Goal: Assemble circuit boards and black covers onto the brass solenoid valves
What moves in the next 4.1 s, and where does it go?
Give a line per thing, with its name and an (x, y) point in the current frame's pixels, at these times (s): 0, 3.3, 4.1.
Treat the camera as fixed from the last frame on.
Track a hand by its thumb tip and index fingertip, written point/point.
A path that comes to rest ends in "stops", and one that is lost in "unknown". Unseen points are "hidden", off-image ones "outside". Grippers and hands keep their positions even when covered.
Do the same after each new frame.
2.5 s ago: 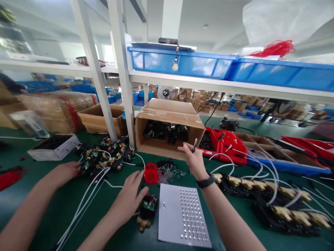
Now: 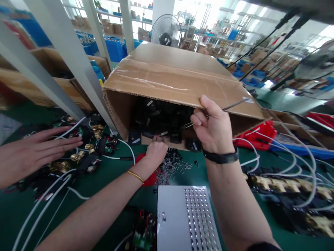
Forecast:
large cardboard box of black covers: (180, 98) (188, 117) (188, 117)
brass solenoid valve with circuit board and white cable: (145, 231) hidden outside
metal tweezers: (219, 112) hidden outside

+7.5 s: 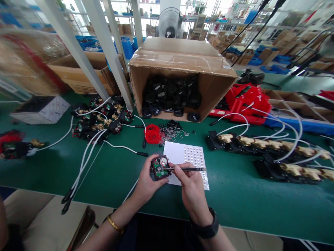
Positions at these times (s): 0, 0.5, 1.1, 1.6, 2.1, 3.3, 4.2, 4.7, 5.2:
brass solenoid valve with circuit board and white cable: (161, 167) (160, 167) (161, 166) (161, 165) (162, 166) (160, 166) (158, 168) (174, 178) (174, 178)
metal tweezers: (186, 169) (185, 166) (186, 165) (185, 163) (185, 162) (213, 171) hidden hidden hidden
black plastic cover: hidden hidden hidden hidden hidden (202, 171) (204, 169) (191, 173) (176, 177)
left hand: (166, 179)/(157, 156) (167, 178)/(158, 156) (166, 177)/(158, 154) (168, 177)/(158, 155) (166, 176)/(159, 162) (165, 176)/(159, 159) (162, 180)/(154, 160) (181, 193)/(182, 170) (178, 188)/(175, 161)
right hand: (175, 166)/(177, 167) (176, 164)/(177, 166) (174, 163)/(176, 165) (174, 161)/(176, 163) (174, 161)/(175, 163) (212, 180)/(208, 162) (207, 178)/(204, 163) (194, 167)/(186, 162) (176, 181)/(177, 162)

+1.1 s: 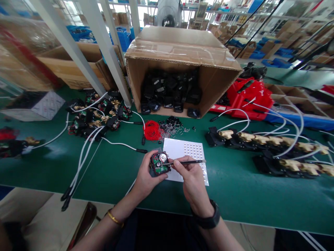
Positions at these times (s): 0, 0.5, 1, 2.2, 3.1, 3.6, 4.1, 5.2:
brass solenoid valve with circuit board and white cable: (160, 163) (160, 162) (161, 163) (160, 163) (158, 165) (174, 175) (174, 175) (165, 164)
metal tweezers: (186, 162) (185, 160) (185, 160) (213, 167) hidden hidden hidden hidden
black plastic cover: hidden hidden hidden (201, 168) (204, 166) (191, 170) (176, 174) (165, 163)
left hand: (166, 174)/(157, 152) (167, 174)/(158, 152) (166, 174)/(158, 160) (164, 173)/(159, 157) (162, 177)/(154, 157) (181, 190)/(182, 167) (178, 185)/(175, 158) (159, 158)/(163, 151)
right hand: (174, 160)/(176, 162) (174, 159)/(176, 161) (174, 158)/(175, 161) (212, 176)/(208, 159) (206, 175)/(204, 160) (194, 164)/(186, 159) (176, 179)/(177, 160) unknown

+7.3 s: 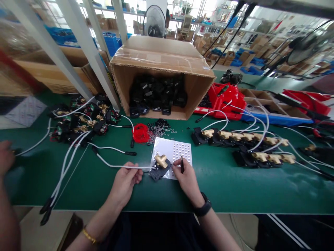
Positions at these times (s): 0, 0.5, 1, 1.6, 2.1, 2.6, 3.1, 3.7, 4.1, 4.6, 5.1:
brass solenoid valve with circuit board and white cable: (160, 167) (160, 166) (160, 164) (156, 170) (158, 169) (158, 169) (158, 169) (150, 172) stops
metal tweezers: (182, 165) (178, 160) (175, 159) (172, 174) (173, 132) (177, 128) (175, 150) (170, 156) (162, 161) hidden hidden
black plastic cover: (160, 172) (159, 172) (160, 170) (156, 175) (157, 175) (157, 175) (157, 175) (149, 177) stops
left hand: (141, 165)/(137, 171) (148, 166)/(147, 165) (150, 169)/(153, 169) (144, 169)/(152, 168) (149, 152)/(153, 152) (143, 161)/(145, 161) (138, 179)/(141, 183) (138, 153)/(137, 156) (141, 147)/(141, 152) (130, 169)/(128, 168) (138, 178)/(140, 177)
right hand: (174, 166)/(174, 165) (173, 163)/(172, 163) (173, 162)/(169, 159) (172, 175)/(166, 171) (175, 136)/(175, 136) (177, 134)/(177, 133) (171, 152)/(169, 153) (165, 160)/(163, 159) (162, 164)/(158, 163) (158, 180)/(156, 165) (155, 182)/(155, 167)

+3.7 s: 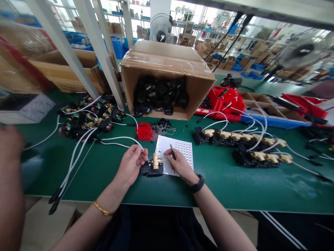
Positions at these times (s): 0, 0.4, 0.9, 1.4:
metal tweezers: (173, 153) (165, 157) hidden hidden
left hand: (144, 147)/(142, 151) (147, 142)/(145, 147) (135, 162)/(134, 162) (142, 172)/(144, 171)
right hand: (168, 156)/(165, 155) (165, 160)/(161, 159) (161, 175)/(159, 161) (158, 177)/(158, 163)

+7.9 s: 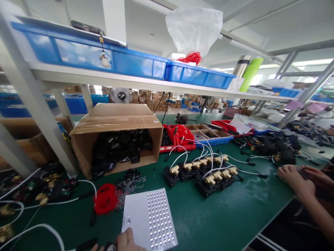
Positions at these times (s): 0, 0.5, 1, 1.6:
metal tweezers: hidden outside (174, 220) (162, 237)
white sticker sheet: (149, 220) (149, 220) (149, 220) outside

